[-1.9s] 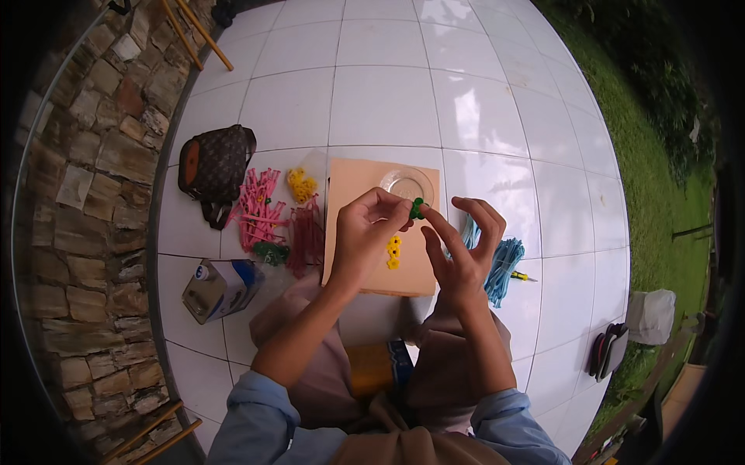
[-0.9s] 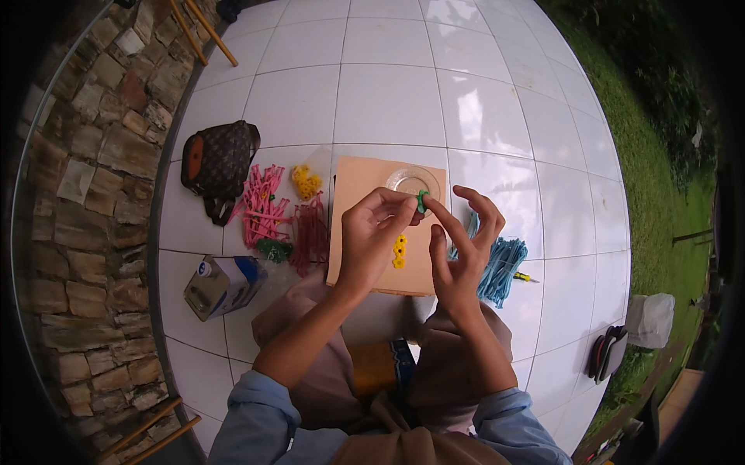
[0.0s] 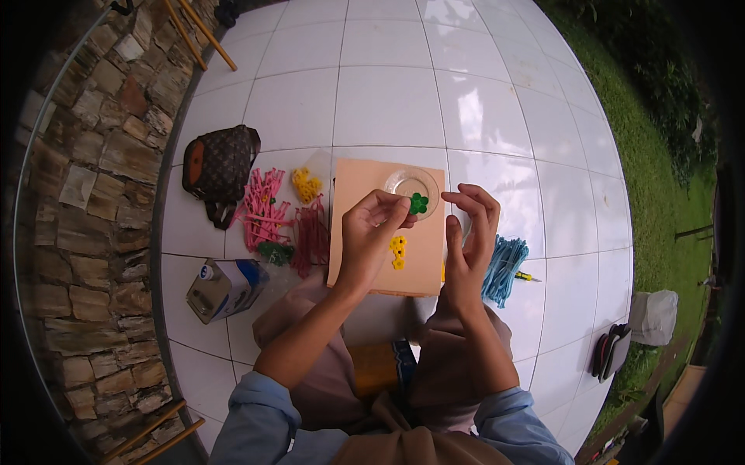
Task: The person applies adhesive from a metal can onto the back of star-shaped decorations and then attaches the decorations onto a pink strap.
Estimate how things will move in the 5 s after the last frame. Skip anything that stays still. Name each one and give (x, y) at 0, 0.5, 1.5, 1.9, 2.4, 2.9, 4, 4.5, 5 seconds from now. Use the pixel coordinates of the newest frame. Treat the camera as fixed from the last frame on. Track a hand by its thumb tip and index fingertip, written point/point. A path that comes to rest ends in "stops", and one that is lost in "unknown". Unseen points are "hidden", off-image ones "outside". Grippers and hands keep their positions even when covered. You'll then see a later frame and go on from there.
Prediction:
blue and white metal adhesive can: (225, 288) (225, 288) (225, 288) (225, 288) (225, 288) (225, 288) (227, 279) (228, 285) (246, 270)
small blue and white cap: (206, 272) (206, 272) (206, 272) (206, 272) (206, 272) (206, 272) (215, 265) (213, 269) (229, 264)
green star-shaped flower decoration: (418, 203) (352, 213) stops
left hand: (406, 200)/(409, 205) (350, 208)/(347, 207) (399, 214)/(387, 196) (399, 219)/(383, 198) (390, 219)/(384, 196) (400, 220)/(391, 199) (224, 286)/(204, 284) (223, 286)/(215, 294) (229, 270)/(230, 276)
right hand: (452, 217)/(451, 197) (385, 205)/(383, 187) (433, 213)/(420, 192) (424, 218)/(414, 202) (425, 214)/(409, 199) (432, 211)/(426, 196) (227, 271)/(211, 247) (225, 272)/(210, 260) (244, 260)/(231, 245)

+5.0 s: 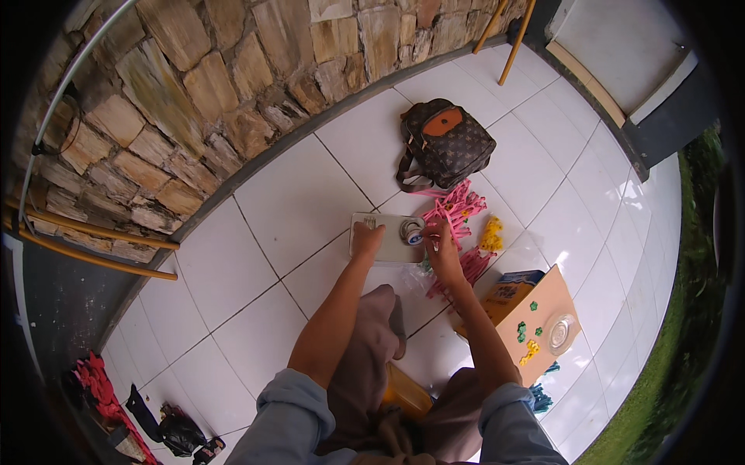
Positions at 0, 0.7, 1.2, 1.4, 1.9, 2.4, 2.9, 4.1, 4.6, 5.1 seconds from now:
blue and white metal adhesive can: (388, 238) (422, 235) (496, 253) (509, 264) (516, 274) (523, 262) (549, 270) (560, 308) (560, 302) (565, 300)
small blue and white cap: (414, 236) (486, 250) (532, 318) (530, 318) (540, 323) (540, 323) hidden hidden hidden hidden
left hand: (379, 225)/(371, 229) (406, 219)/(402, 220) (488, 233)/(483, 235) (505, 243)/(500, 244) (512, 250)/(508, 250) (525, 211)/(511, 214) (498, 266)/(487, 200) (581, 328)/(614, 293) (577, 321)/(610, 292) (578, 315)/(611, 291)
right hand: (424, 244)/(429, 224) (474, 256)/(502, 233) (524, 321)/(545, 301) (523, 317)/(545, 303) (501, 314)/(563, 276) (507, 293)/(575, 274) (559, 311)/(610, 299) (555, 339)/(542, 321) (553, 339)/(541, 317) (554, 337)/(541, 315)

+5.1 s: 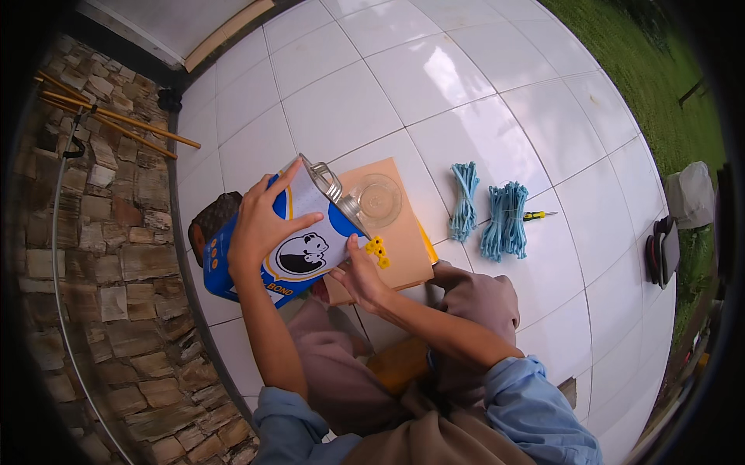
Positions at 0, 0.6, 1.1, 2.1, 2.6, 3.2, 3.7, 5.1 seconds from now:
blue and white metal adhesive can: (289, 235) (294, 231) (294, 228) (293, 227) (293, 217) (291, 223) (295, 220) (293, 226)
left hand: (309, 219)/(293, 161) (320, 218)/(308, 158) (328, 215)/(316, 154) (330, 212)/(321, 154) (338, 203)/(322, 146) (332, 208)/(318, 149) (334, 206)/(320, 145) (323, 211)/(310, 154)
right hand: (352, 234)/(339, 230) (359, 233)/(341, 229) (360, 232)/(342, 229) (361, 234)/(337, 232) (364, 225)/(341, 223) (363, 227)/(339, 225) (365, 224)/(344, 224) (362, 231)/(340, 229)

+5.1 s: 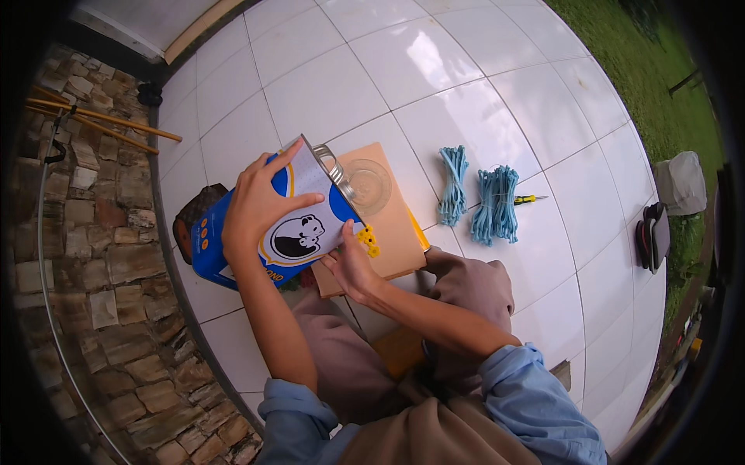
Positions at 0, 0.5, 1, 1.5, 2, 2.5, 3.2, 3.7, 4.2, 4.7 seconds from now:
blue and white metal adhesive can: (279, 217) (272, 228) (232, 236) (192, 304) (226, 329) (245, 327) stops
small blue and white cap: hidden hidden hidden (327, 233) (327, 233) (327, 233) (327, 233) (327, 233) (314, 219) (209, 320)
left hand: (310, 200)/(295, 140) (256, 249)/(215, 187) (227, 281)/(175, 248) (209, 336)/(164, 319) (252, 349)/(211, 354) (268, 342)/(235, 350) (226, 335)/(196, 333) (324, 239)/(315, 222) (322, 216)/(316, 214) (219, 311)/(213, 310)
right hand: (351, 219)/(328, 217) (316, 237)/(319, 227) (268, 229)/(289, 183) (202, 292)/(204, 230) (236, 317)/(214, 285) (254, 315)/(229, 289) (252, 303)/(241, 296) (351, 224)/(333, 207) (326, 218)/(309, 193) (224, 315)/(201, 297)

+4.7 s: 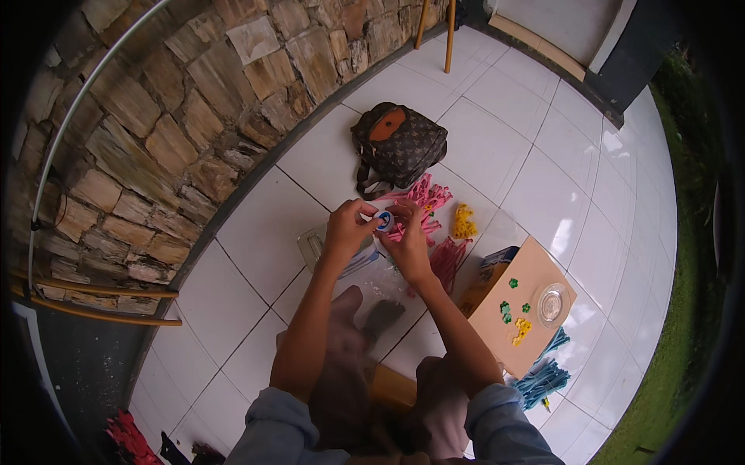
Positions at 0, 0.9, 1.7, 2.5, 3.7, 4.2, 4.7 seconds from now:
small blue and white cap: (383, 221) (348, 220) stops
green star-shaped flower decoration: hidden hidden hidden (493, 304) (575, 276) (568, 272) (574, 281)
left hand: (379, 219)/(374, 210) (357, 223)/(347, 222) (422, 191)/(412, 183) (488, 304)/(492, 295) (575, 275)/(570, 272) (568, 271)/(564, 267) (569, 279)/(568, 270)
right hand: (383, 230)/(401, 198) (359, 218)/(381, 201) (434, 232)/(430, 222) (502, 308)/(508, 300) (547, 325)/(547, 308) (550, 323)/(547, 307) (584, 321)/(594, 298)

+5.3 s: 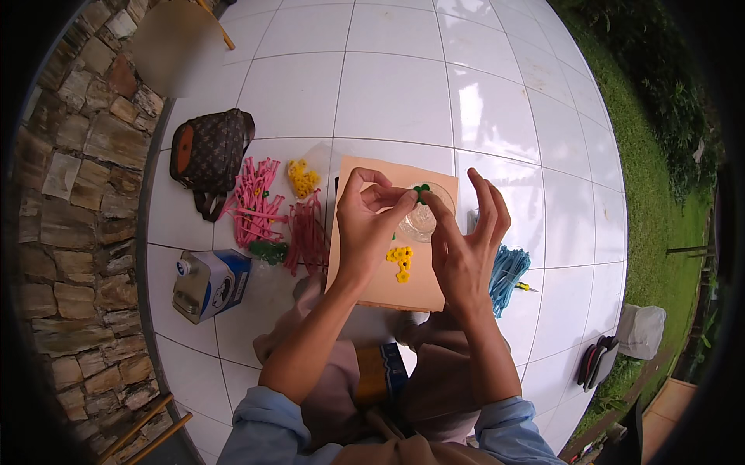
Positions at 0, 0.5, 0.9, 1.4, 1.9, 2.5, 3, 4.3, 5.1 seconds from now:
green star-shaped flower decoration: (421, 192) (359, 186) (358, 195) stops
green star-shaped flower decoration: hidden (357, 246) (357, 246) (371, 226) (389, 200) (409, 199) (409, 199) (349, 205) (349, 205)
left hand: (411, 194)/(389, 184) (353, 182)/(353, 180) (350, 186)/(347, 185) (361, 246)/(357, 237) (385, 198)/(381, 196) (398, 203)/(384, 199) (400, 201)/(375, 209) (341, 200)/(338, 193) (388, 224)/(385, 218)
right hand: (448, 225)/(434, 196) (529, 199)/(549, 189) (475, 198)/(496, 179) (445, 226)/(433, 214) (442, 229)/(429, 217) (439, 237)/(418, 206) (439, 236)/(419, 204) (460, 204)/(455, 180) (441, 232)/(429, 212)

